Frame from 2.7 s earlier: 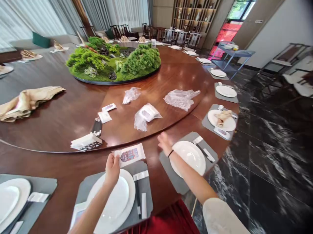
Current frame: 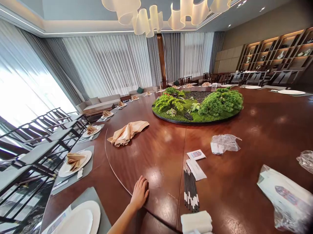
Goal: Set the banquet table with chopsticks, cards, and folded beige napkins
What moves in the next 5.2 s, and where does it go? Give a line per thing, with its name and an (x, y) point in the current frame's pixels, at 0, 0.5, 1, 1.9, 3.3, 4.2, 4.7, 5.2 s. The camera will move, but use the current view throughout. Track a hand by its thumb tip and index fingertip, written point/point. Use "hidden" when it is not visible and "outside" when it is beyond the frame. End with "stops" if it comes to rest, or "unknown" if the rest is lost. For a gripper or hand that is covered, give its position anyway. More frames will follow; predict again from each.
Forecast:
large wooden turntable with greenery centerpiece: (198, 127) (192, 127) (189, 127) (183, 128) stops
beige cloth napkin: (128, 133) (128, 133) (128, 133) (149, 157) hidden hidden hidden outside
left hand: (147, 190)/(148, 182) (168, 205)/(168, 193) (200, 218)/(200, 207) (151, 160)/(151, 160) unknown

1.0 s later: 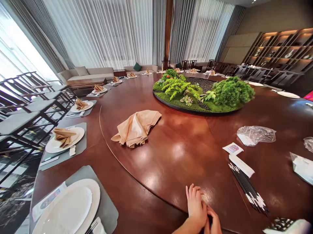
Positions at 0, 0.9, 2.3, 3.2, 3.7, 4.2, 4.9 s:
beige cloth napkin: (137, 127) (165, 146) hidden hidden hidden outside (213, 174)
left hand: (200, 201)/(200, 191) (174, 152)/(170, 152) unknown
right hand: (200, 213)/(199, 203) (220, 205)/(218, 182) unknown

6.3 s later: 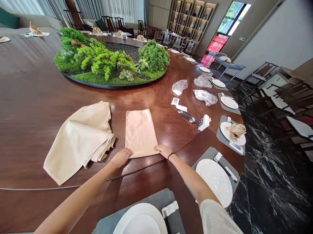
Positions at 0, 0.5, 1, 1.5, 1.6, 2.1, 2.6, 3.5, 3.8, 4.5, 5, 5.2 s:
beige cloth napkin: (141, 134) (139, 136) (139, 135) (140, 144) (140, 144) (140, 140) (140, 149) (138, 149) (140, 148) (130, 181) (135, 196) (129, 200)
left hand: (128, 157)/(131, 156) (126, 150)/(130, 150) (138, 155)/(137, 149) (124, 158)/(124, 159) (125, 155)/(125, 154) (135, 154)/(132, 149) (124, 159)/(125, 157) (138, 159)/(139, 151) (128, 157)/(131, 153) (126, 187)/(121, 167) (121, 208)/(129, 187) (127, 200)/(123, 176)
right hand: (157, 150)/(155, 152) (158, 145)/(155, 146) (145, 154)/(143, 144) (156, 155)/(156, 155) (156, 151)/(156, 151) (154, 154)/(150, 147) (156, 153)/(155, 151) (149, 153)/(147, 145) (151, 147)/(150, 147) (141, 189)/(137, 189) (153, 173)/(150, 170) (138, 197)/(133, 196)

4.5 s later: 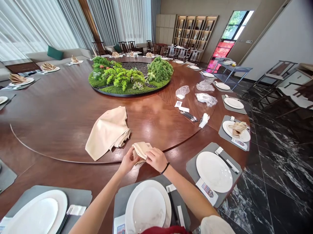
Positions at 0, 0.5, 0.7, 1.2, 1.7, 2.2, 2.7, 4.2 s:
beige cloth napkin: (142, 153) (145, 161) (141, 164) (139, 158) (140, 149) (141, 147) (138, 147) (81, 202)
left hand: (140, 157)/(136, 146) (137, 169)/(141, 156) (140, 165)/(137, 151) (133, 158)/(132, 150) (139, 153)/(138, 144) (139, 151)/(139, 150) (134, 146)/(134, 145) (86, 204)/(82, 205)
right hand: (149, 156)/(146, 156) (157, 145)/(155, 143) (147, 158)/(144, 157) (136, 173)/(134, 167) (145, 152)/(143, 154) (144, 151)/(143, 151) (139, 146)/(141, 147) (88, 212)/(93, 195)

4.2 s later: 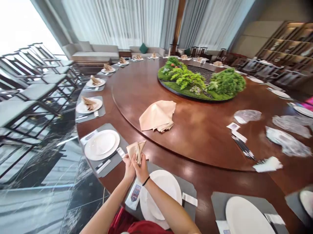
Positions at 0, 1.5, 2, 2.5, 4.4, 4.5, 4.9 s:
beige cloth napkin: (136, 151) (109, 146) stops
beige cloth napkin: (158, 116) (158, 116) (157, 116) (157, 114) (197, 202) (195, 191) (201, 177)
left hand: (135, 155)/(130, 154) (102, 144)/(101, 143) (93, 146)/(91, 144) (111, 139)/(111, 135) unknown
right hand: (135, 161)/(139, 153) (108, 138)/(108, 139) (141, 133)/(142, 126) (143, 125)/(142, 125) unknown

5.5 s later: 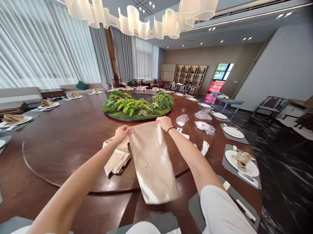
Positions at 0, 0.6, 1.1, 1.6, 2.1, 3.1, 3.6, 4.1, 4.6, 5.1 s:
beige cloth napkin: (153, 161) (144, 154) (143, 155) (143, 156) (143, 159) (143, 161) (143, 161) (143, 160) (142, 168) (140, 166)
left hand: (133, 128)/(131, 130) (130, 174)/(133, 176) (133, 176)/(134, 173) (137, 180)/(137, 175) (132, 175)/(132, 174) (130, 175)/(130, 175) (133, 171)/(136, 168) (139, 172)/(141, 168) (130, 172)/(130, 171) (143, 174)/(141, 169)
right hand: (159, 121)/(157, 122) (159, 167)/(157, 169) (159, 168)/(157, 165) (158, 174)/(154, 169) (156, 173)/(157, 172) (156, 172)/(156, 171) (156, 165)/(154, 167) (150, 168)/(148, 166) (156, 168)/(155, 167) (154, 164)/(152, 164)

